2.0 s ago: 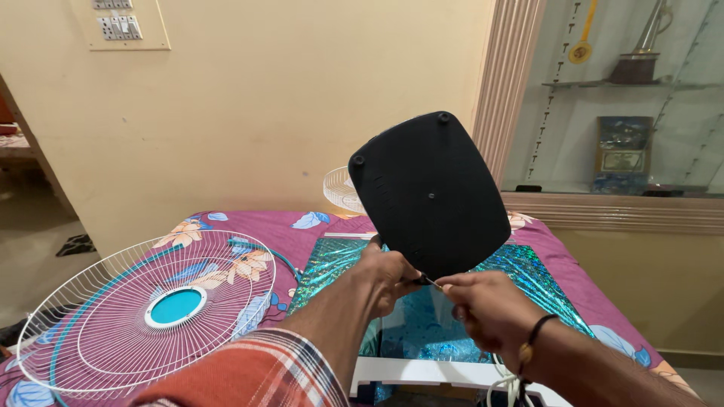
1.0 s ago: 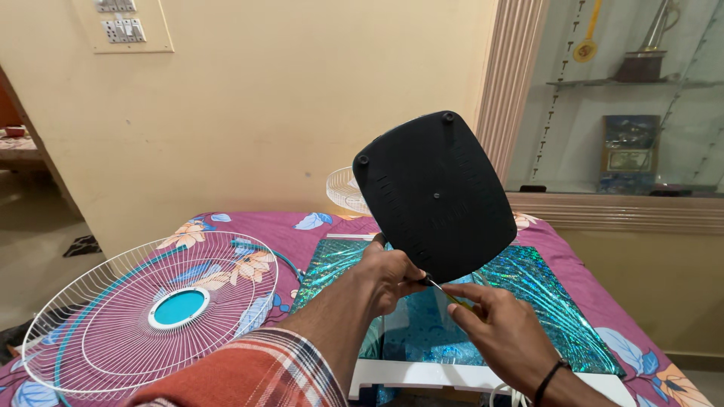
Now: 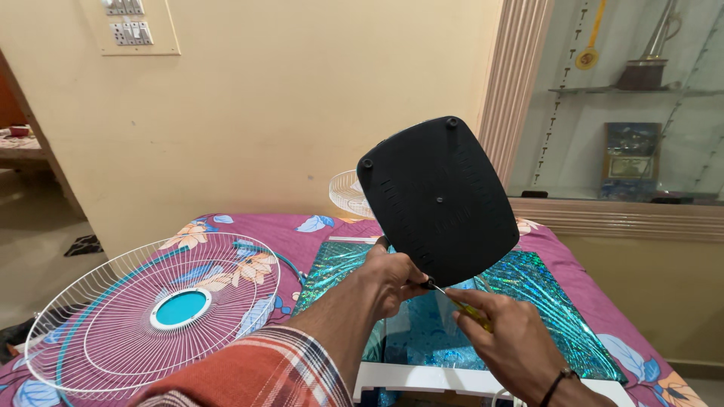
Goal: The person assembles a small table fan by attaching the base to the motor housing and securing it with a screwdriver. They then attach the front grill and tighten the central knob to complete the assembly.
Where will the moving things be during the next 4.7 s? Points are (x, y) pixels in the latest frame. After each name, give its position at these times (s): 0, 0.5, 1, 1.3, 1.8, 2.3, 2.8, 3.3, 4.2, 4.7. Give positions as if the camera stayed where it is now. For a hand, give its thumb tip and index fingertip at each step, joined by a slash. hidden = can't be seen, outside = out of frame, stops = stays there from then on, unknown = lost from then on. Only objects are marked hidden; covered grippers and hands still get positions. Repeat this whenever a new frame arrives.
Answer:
yellow-handled screwdriver: (467, 309) (466, 308) (458, 298) (451, 300) (469, 309) (469, 310) (459, 307) (456, 300) (474, 311) (469, 309)
right hand: (450, 312)/(448, 291) (450, 312)/(447, 290) (449, 299)/(442, 292) (461, 292)/(436, 293) (463, 310)/(461, 300) (460, 316)/(452, 289) (463, 331)/(443, 291) (457, 303)/(448, 289) (465, 317)/(462, 298) (455, 315)/(448, 287)

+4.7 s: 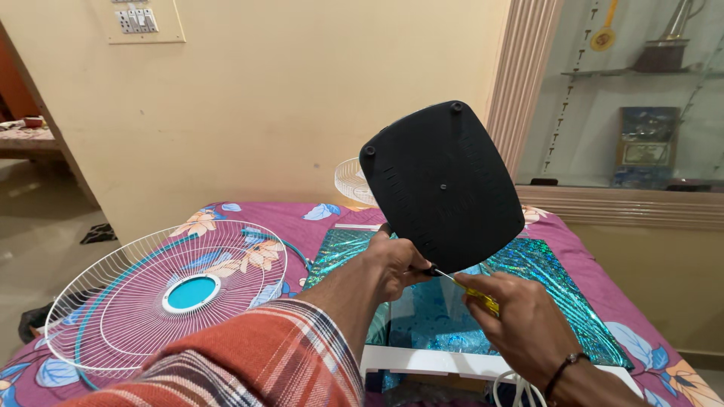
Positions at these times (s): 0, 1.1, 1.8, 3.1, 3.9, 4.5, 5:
yellow-handled screwdriver: (475, 294) (455, 296) (470, 301) (462, 299) (460, 300) (469, 303) (456, 296)
left hand: (425, 263)/(392, 226) (423, 267)/(402, 228) (422, 265)/(395, 245) (421, 269)/(400, 231) (423, 268)/(389, 232) (425, 268)/(388, 239) (422, 267)/(387, 244)
right hand: (460, 300)/(454, 273) (467, 288)/(444, 290) (463, 311)/(452, 284) (471, 324)/(443, 281) (452, 301)/(447, 285) (458, 306)/(447, 281) (455, 282)/(442, 291)

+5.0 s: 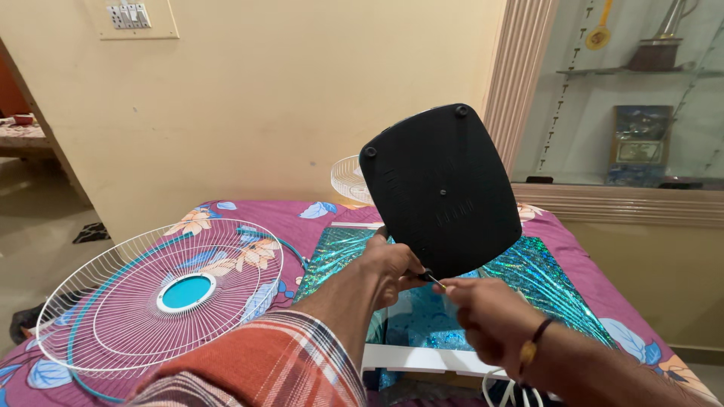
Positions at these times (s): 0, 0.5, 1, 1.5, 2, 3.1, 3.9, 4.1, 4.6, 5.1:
yellow-handled screwdriver: (454, 294) (463, 303) (468, 296) (470, 304) (451, 289) (462, 295) (455, 290) (446, 288) (451, 295) (465, 303)
left hand: (420, 265)/(384, 242) (420, 267)/(392, 228) (421, 262)/(383, 235) (422, 268)/(382, 236) (418, 266)/(386, 231) (419, 264)/(389, 232) (414, 264)/(393, 239) (409, 263)/(382, 245) (417, 266)/(396, 230) (419, 267)/(388, 238)
right hand: (453, 280)/(439, 289) (466, 296)/(443, 301) (458, 302)/(449, 275) (457, 304)/(447, 281) (462, 284)/(439, 291) (461, 304)/(447, 280) (436, 284)/(429, 276) (449, 287)/(437, 295) (457, 288)/(438, 295) (453, 309)/(447, 280)

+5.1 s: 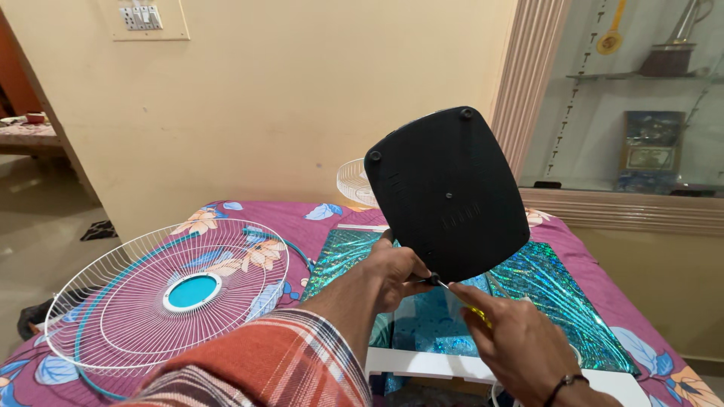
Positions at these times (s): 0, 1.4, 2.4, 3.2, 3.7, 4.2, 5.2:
left hand: (426, 271)/(394, 241) (428, 267)/(415, 234) (428, 276)/(407, 238) (426, 276)/(413, 255) (427, 281)/(403, 261) (428, 271)/(413, 259) (431, 275)/(410, 261)
right hand: (460, 314)/(454, 285) (474, 309)/(473, 330) (469, 322)/(465, 296) (472, 295)/(447, 308) (475, 311)/(488, 348) (472, 337)/(474, 302) (476, 320)/(468, 303)

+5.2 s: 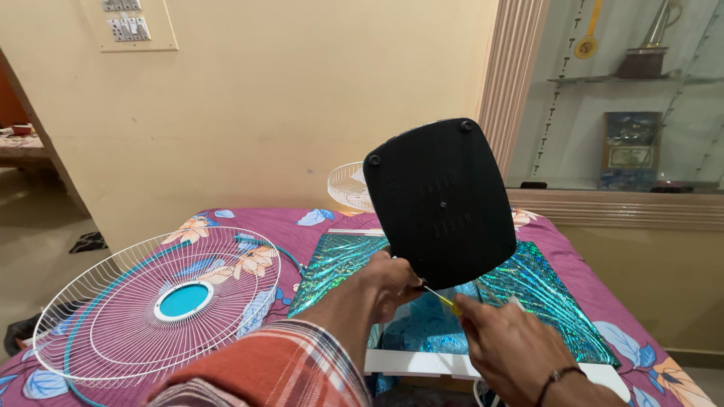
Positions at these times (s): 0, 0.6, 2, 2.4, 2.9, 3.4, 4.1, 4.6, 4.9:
left hand: (423, 277)/(403, 264) (419, 274)/(417, 266) (418, 276)/(415, 268) (419, 279)/(410, 262) (417, 284)/(403, 263) (415, 284)/(403, 265) (417, 283)/(403, 267) (411, 285)/(384, 263) (420, 280)/(403, 260)
right hand: (468, 321)/(461, 304) (465, 304)/(435, 306) (464, 299)/(457, 320) (470, 313)/(447, 326) (466, 321)/(473, 325) (461, 322)/(472, 324) (457, 325)/(469, 329) (456, 306)/(435, 323) (466, 310)/(442, 328)

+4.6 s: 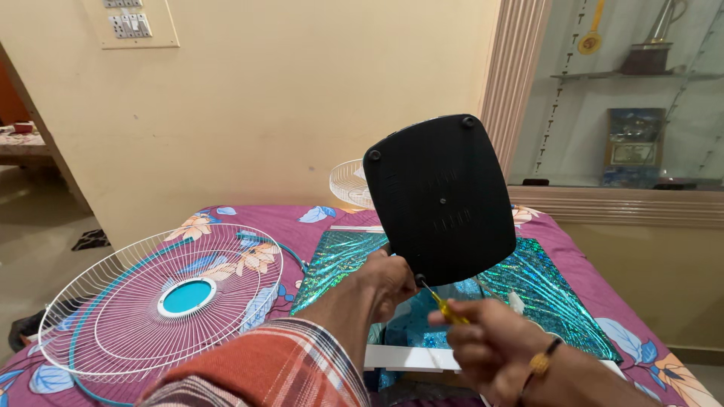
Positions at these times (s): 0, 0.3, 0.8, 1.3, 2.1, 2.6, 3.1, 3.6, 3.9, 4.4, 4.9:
yellow-handled screwdriver: (449, 311) (455, 313) (457, 310) (449, 305) (465, 308) (460, 308) (460, 305) (458, 304) (461, 310) (457, 314) (454, 309)
left hand: (411, 283)/(384, 262) (419, 278)/(402, 258) (416, 281)/(397, 254) (418, 277)/(400, 260) (418, 282)/(389, 258) (419, 281)/(391, 258) (419, 281)/(391, 260) (418, 280)/(395, 257) (418, 279)/(392, 256) (416, 281)/(390, 258) (402, 296)/(393, 286)
right hand: (455, 304)/(435, 320) (465, 308)/(441, 325) (458, 321)/(468, 318) (447, 304)/(450, 320) (468, 320)/(477, 319) (458, 312)/(463, 313) (463, 296)/(453, 309) (459, 302)/(464, 323) (455, 311)/(466, 319) (452, 305)/(454, 330) (461, 302)/(456, 321)

